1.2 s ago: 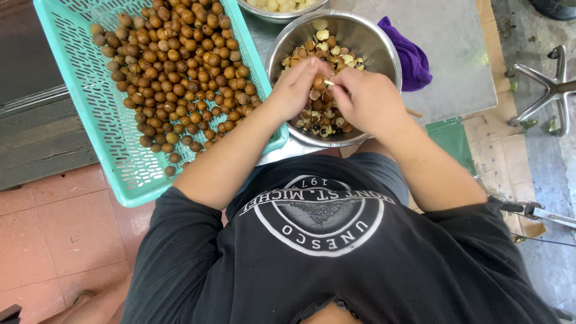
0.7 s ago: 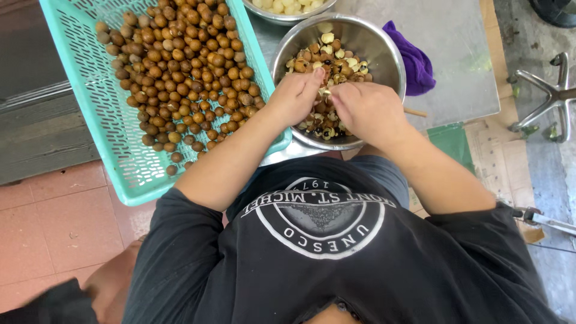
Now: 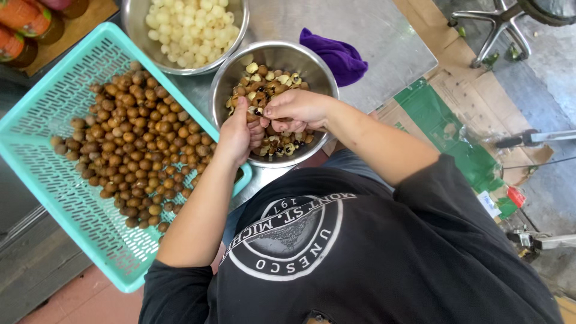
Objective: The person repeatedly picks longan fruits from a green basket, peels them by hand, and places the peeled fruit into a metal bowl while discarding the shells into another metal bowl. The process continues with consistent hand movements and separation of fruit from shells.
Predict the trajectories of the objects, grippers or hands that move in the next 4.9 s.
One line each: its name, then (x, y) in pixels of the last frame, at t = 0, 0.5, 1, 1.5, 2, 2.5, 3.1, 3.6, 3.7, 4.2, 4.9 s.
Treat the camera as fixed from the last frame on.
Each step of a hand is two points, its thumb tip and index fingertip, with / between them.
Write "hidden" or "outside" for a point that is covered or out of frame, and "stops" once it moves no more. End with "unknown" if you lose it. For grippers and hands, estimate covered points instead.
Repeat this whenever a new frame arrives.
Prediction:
longan fruit: (256, 115) (260, 100) (255, 98) (254, 97) (255, 100) (256, 107) (218, 116) (227, 139) (243, 132) (223, 126) hidden
thin wooden-handled peeling tool: hidden hidden hidden hidden (265, 88) (279, 76) hidden hidden hidden hidden (301, 93)
left hand: (240, 97)/(255, 125) (258, 110)/(257, 94) (249, 110)/(248, 96) (248, 105)/(249, 91) (247, 102)/(251, 94) (257, 111)/(259, 97) (235, 131)/(217, 110) (226, 148)/(207, 133) (239, 145)/(224, 131) (218, 133)/(220, 114) (191, 44)/(187, 34)
right hand: (268, 113)/(265, 124) (267, 108)/(267, 100) (259, 99)/(261, 96) (263, 89)/(263, 87) (259, 93)/(261, 88) (268, 85)/(270, 84) (249, 124)/(241, 118) (236, 127)/(235, 129) (255, 113)/(257, 119) (225, 111)/(234, 116) (295, 113)/(292, 82)

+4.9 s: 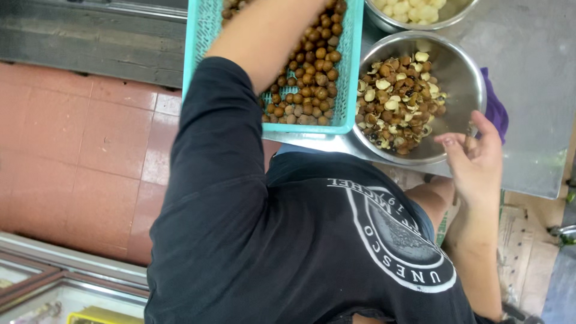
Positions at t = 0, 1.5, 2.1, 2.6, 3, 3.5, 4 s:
thin wooden-handled peeling tool: (472, 131) (501, 142) (474, 134) (464, 133) (457, 132) (451, 136) (463, 147)
left hand: (413, 5)/outside (423, 87)/(433, 87) (423, 91)/(430, 89) (421, 115)/(420, 115) (421, 91)/(436, 80) (421, 94)/(435, 78) (423, 98)/(435, 88)
right hand: (449, 142)/(471, 116) (455, 121)/(456, 83) (442, 111)/(445, 84) (466, 90)/(467, 70) (444, 119)/(454, 108) (442, 114)/(441, 107) (446, 116)/(450, 111)

